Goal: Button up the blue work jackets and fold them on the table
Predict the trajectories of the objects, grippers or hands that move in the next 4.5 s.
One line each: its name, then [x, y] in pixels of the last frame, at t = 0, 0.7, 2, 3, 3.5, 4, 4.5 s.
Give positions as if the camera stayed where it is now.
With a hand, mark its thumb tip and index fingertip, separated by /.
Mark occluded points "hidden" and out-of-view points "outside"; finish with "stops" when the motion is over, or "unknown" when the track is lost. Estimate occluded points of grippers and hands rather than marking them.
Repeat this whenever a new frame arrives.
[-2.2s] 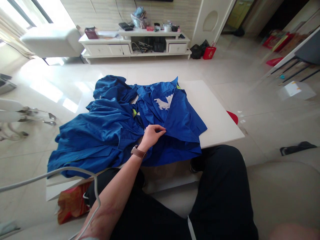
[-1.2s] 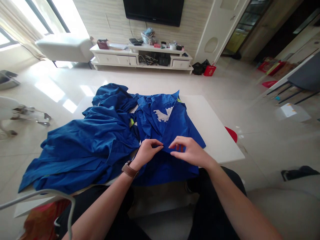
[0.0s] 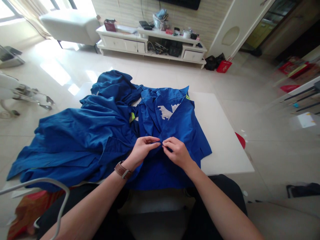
left hand: [162, 144]/[160, 140] [161, 145]/[161, 141] [172, 174]/[175, 172] [163, 153]/[165, 154] [163, 155]/[163, 154] [168, 147]/[168, 146] [165, 145]/[166, 144]
right hand: [164, 146]/[161, 147] [163, 144]/[164, 147] [179, 151]/[173, 152] [175, 146]/[172, 147] [173, 145]/[171, 146] [172, 146]/[170, 145] [164, 147]/[169, 140]

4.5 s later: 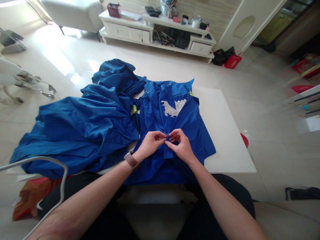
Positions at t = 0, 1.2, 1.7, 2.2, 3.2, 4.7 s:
right hand: [166, 142]/[171, 135] [187, 139]/[187, 133] [183, 140]/[184, 139] [174, 146]/[175, 145] [171, 145]/[170, 144] [171, 140]/[169, 142]

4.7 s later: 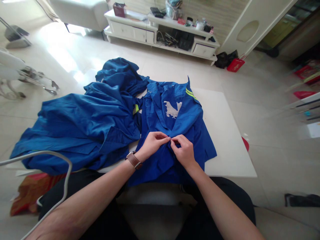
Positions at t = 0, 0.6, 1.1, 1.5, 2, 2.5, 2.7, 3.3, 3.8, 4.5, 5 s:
blue work jacket with yellow stripes: [173, 129] [173, 129] [173, 130] [174, 133] [174, 137] [177, 139] [177, 141] [181, 141] [179, 141] [178, 137] [177, 133]
left hand: [172, 139]/[169, 139] [172, 137]/[168, 138] [169, 146]/[168, 137] [166, 164]/[172, 163] [163, 151]/[165, 152] [172, 150]/[172, 146] [172, 147]/[172, 147] [174, 148]/[178, 148] [174, 147]/[177, 145] [177, 144]/[171, 138] [171, 141]/[165, 134]
right hand: [173, 141]/[170, 143] [172, 138]/[173, 139] [173, 139]/[174, 142] [178, 137]/[179, 136] [175, 148]/[176, 148] [183, 149]/[181, 144] [186, 152]/[186, 144] [180, 150]/[184, 142] [180, 147]/[181, 141] [176, 145]/[175, 140] [172, 141]/[172, 142]

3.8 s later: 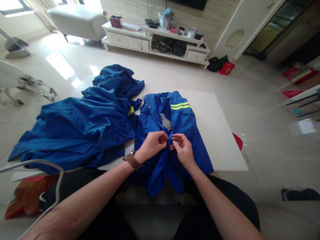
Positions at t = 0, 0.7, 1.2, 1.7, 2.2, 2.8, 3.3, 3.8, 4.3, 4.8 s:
blue work jacket with yellow stripes: [170, 137] [169, 134] [168, 130] [169, 131] [168, 131] [167, 132] [168, 132] [168, 132] [167, 133] [169, 137]
left hand: [166, 143]/[169, 141] [168, 139]/[163, 135] [163, 137]/[158, 131] [163, 136]/[158, 131] [165, 138]/[159, 133] [164, 139]/[160, 134] [164, 137]/[158, 132] [165, 139]/[160, 133] [163, 145]/[162, 137] [161, 161]/[164, 160]
right hand: [171, 142]/[172, 137] [168, 140]/[166, 136] [164, 137]/[164, 139] [165, 137]/[166, 138] [166, 136]/[165, 140] [165, 137]/[164, 141] [165, 137]/[163, 138] [166, 137]/[166, 141] [165, 137]/[167, 140] [166, 141]/[168, 135]

